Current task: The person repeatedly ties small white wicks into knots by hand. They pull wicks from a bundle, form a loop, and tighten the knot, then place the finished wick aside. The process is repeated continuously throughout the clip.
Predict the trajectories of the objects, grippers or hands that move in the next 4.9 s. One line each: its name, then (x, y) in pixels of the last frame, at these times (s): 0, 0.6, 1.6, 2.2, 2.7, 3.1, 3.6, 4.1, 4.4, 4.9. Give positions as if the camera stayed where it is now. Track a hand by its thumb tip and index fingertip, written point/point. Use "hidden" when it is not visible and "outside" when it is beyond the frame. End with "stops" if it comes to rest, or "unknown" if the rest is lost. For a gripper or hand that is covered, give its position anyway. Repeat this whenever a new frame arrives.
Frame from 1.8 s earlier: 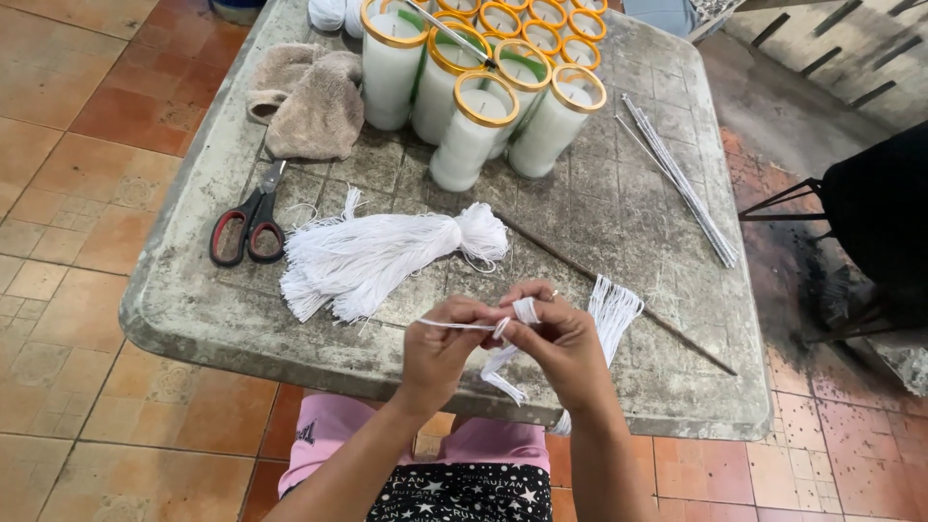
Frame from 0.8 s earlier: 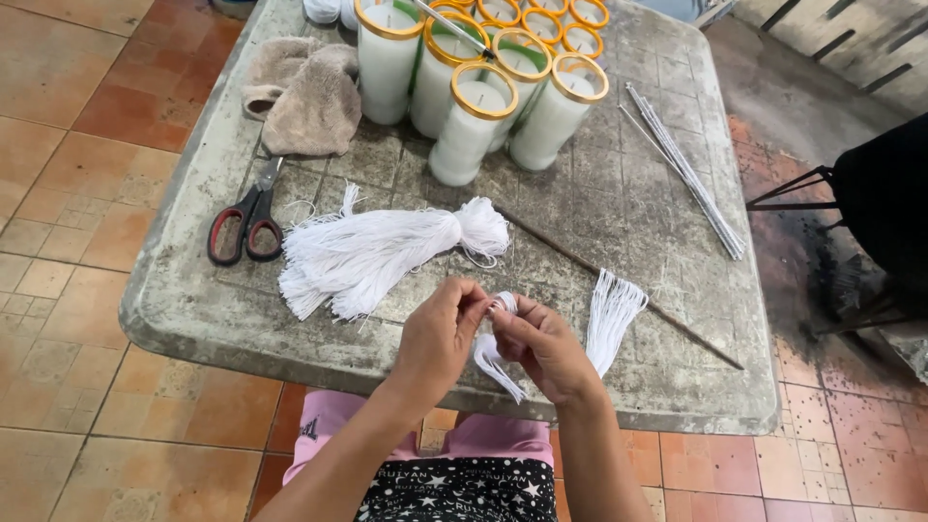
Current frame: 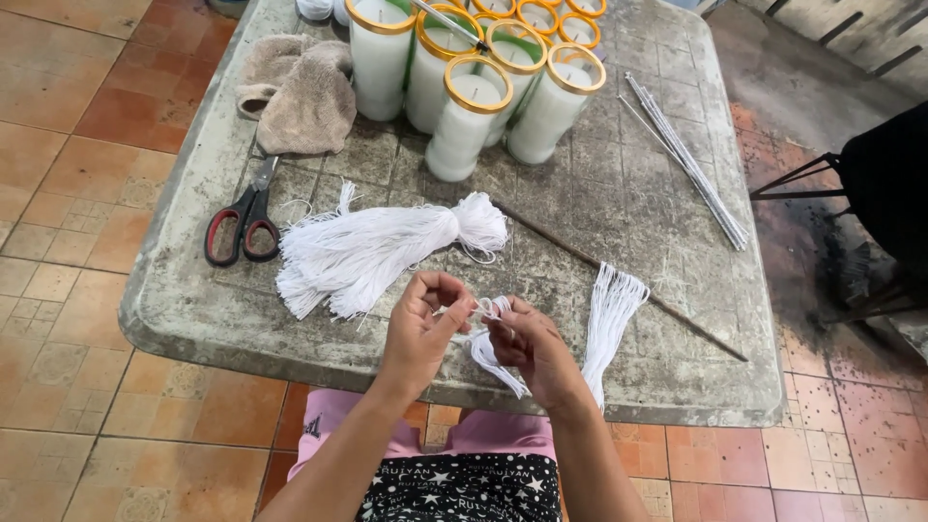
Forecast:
small bunch of knotted white wicks: (484, 349) (489, 347) (493, 341) (491, 339) (493, 357) (484, 349) (493, 361) (490, 322) (490, 288) (490, 282)
single white wick: (478, 306) (480, 316) (491, 309) (492, 292) (503, 279) hidden hidden hidden hidden hidden
left hand: (470, 301)/(460, 293) (470, 303)/(463, 289) (466, 297)/(465, 280) (490, 294)/(492, 279) (500, 306)/(497, 287) (496, 299)/(490, 305) (489, 315)/(500, 332) (426, 339)/(422, 371) (466, 253)/(467, 248) (463, 248)/(468, 238)
right hand: (501, 314)/(494, 320) (493, 316)/(492, 324) (519, 299)/(498, 300) (494, 304)/(492, 310) (514, 284)/(487, 272) (511, 293)/(485, 293) (505, 283)/(481, 280) (580, 263)/(565, 266) (496, 264)/(497, 255) (484, 257)/(492, 256)

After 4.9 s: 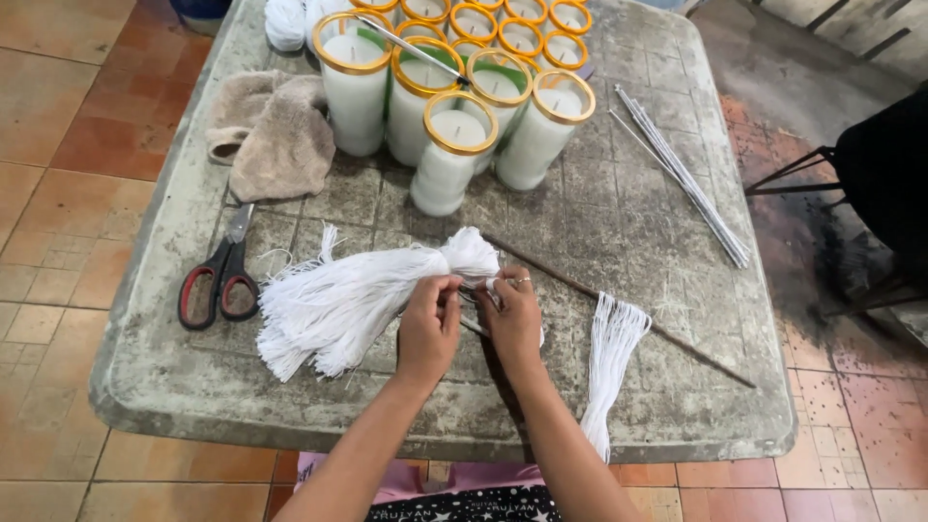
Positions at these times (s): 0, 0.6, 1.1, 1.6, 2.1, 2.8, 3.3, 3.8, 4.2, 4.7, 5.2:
small bunch of knotted white wicks: (486, 322) (485, 316) (482, 318) (498, 353) (576, 442) (553, 357) (547, 363) (548, 362) (559, 353) (562, 354) (477, 352)
single white wick: hidden hidden hidden (469, 322) (515, 449) (462, 350) (456, 353) (455, 349) (450, 346) (443, 347) (452, 357)
left hand: (455, 294)/(459, 283) (452, 290)/(465, 281) (448, 294)/(460, 289) (442, 290)/(456, 278) (518, 347)/(557, 346) (434, 358)/(435, 354) (437, 360)/(429, 361) (443, 360)/(435, 357) (398, 349)/(390, 348) (386, 360)/(376, 357) (456, 374)/(454, 322)
right hand: (478, 295)/(486, 294) (474, 301)/(477, 299) (476, 301)/(477, 299) (492, 369)/(501, 375) (530, 351)/(533, 334) (471, 358)/(476, 346) (460, 359)/(466, 351) (460, 358)/(467, 350) (481, 351)/(489, 346) (482, 351)/(490, 345) (444, 370)/(449, 360)

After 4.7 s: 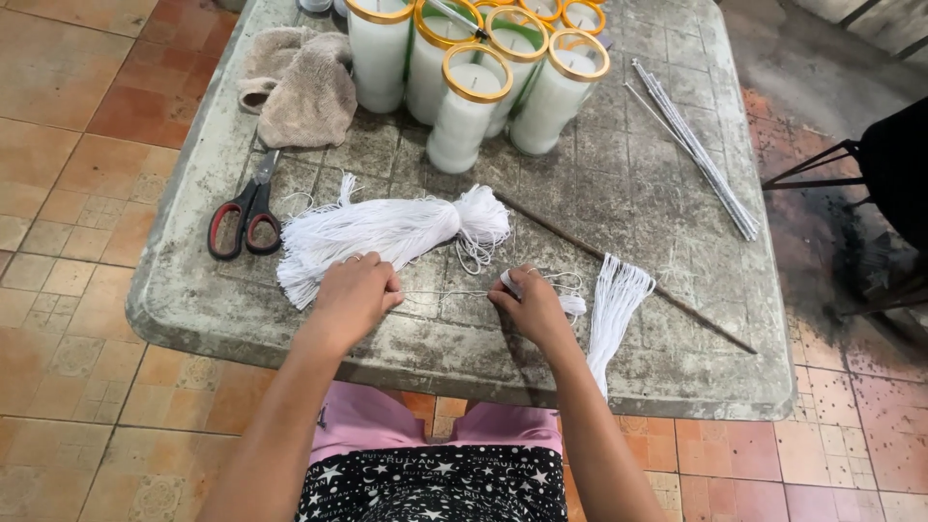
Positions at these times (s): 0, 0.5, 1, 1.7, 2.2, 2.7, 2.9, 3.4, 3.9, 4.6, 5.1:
small bunch of knotted white wicks: (567, 303) (486, 280) (562, 333) (484, 279) (501, 348) (504, 351) (498, 363) (498, 360) (502, 366) stops
single white wick: (452, 293) (462, 278) (494, 272) (463, 297) (407, 367) (473, 361) (484, 351) (477, 357) (489, 306) (481, 311) (481, 312)
left hand: (399, 302)/(389, 299) (466, 281)/(465, 243) (420, 269)/(420, 275) (471, 316)/(478, 317) (474, 302)/(461, 284) (486, 302)/(485, 307) (485, 305)/(482, 306) (479, 313)/(479, 307) (480, 305)/(481, 311) (470, 304)/(471, 312) (465, 299)/(447, 300)
right hand: (490, 298)/(497, 293) (453, 295)/(459, 285) (560, 275)/(573, 286) (455, 291)/(464, 299) (485, 302)/(487, 300) (488, 305)/(494, 304) (493, 309)/(494, 312) (488, 305)/(491, 308) (501, 299)/(490, 314) (488, 306)/(492, 313) (498, 309)/(492, 317)

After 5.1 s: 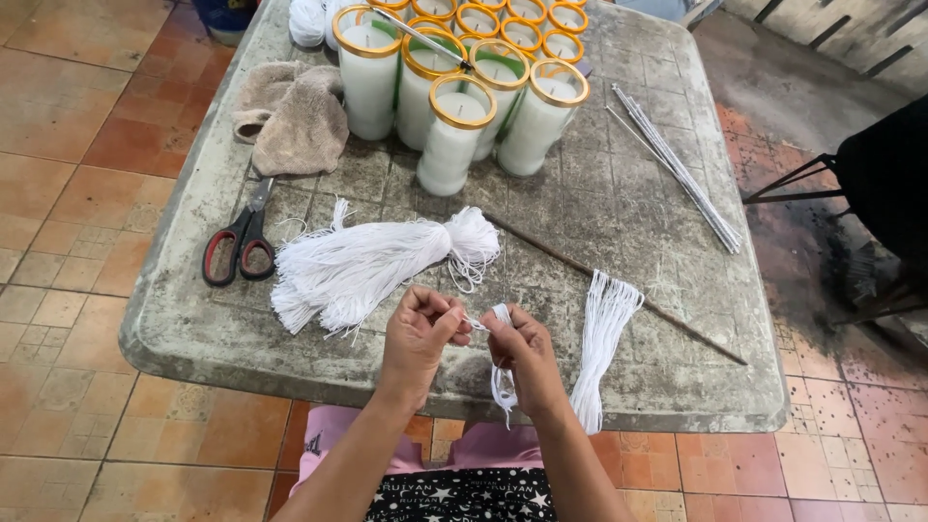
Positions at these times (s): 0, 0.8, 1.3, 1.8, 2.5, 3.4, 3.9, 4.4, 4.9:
small bunch of knotted white wicks: (502, 378) (505, 365) (492, 378) (490, 369) (523, 312) (544, 296) (513, 295) (544, 332) (510, 332)
left hand: (459, 311)/(441, 312) (478, 320)/(466, 289) (451, 325)/(450, 297) (486, 328)/(479, 328) (505, 349)/(515, 379) (452, 264)/(460, 251) (447, 269)/(461, 246) (453, 271)/(464, 252) (447, 269)/(460, 255)
right hand: (491, 320)/(485, 329) (483, 312)/(473, 314) (484, 317)/(476, 327) (506, 289)/(488, 288) (578, 265)/(529, 257) (478, 263)/(483, 266) (514, 292)/(513, 297) (477, 285)/(484, 277) (491, 298)/(497, 301)

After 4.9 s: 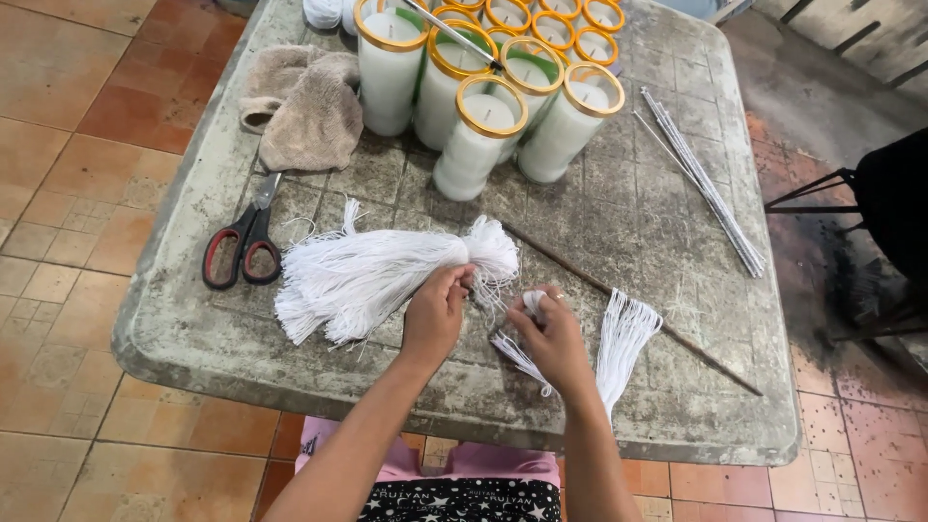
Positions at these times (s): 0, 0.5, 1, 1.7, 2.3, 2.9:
small bunch of knotted white wicks: (522, 357) (501, 488) (575, 374) (555, 356) (562, 351) (564, 352)
single white wick: hidden (574, 446) (517, 320) (454, 343) (463, 337) (450, 340)
left hand: (459, 286)/(474, 270) (459, 280)/(469, 265) (435, 347)/(452, 337) (424, 354)/(430, 349) (416, 329)/(409, 336) (386, 346)/(374, 355)
right hand: (504, 319)/(510, 323) outside (595, 303)/(604, 305) (466, 348)/(472, 338) (486, 342)/(495, 338) (503, 341)/(511, 339)

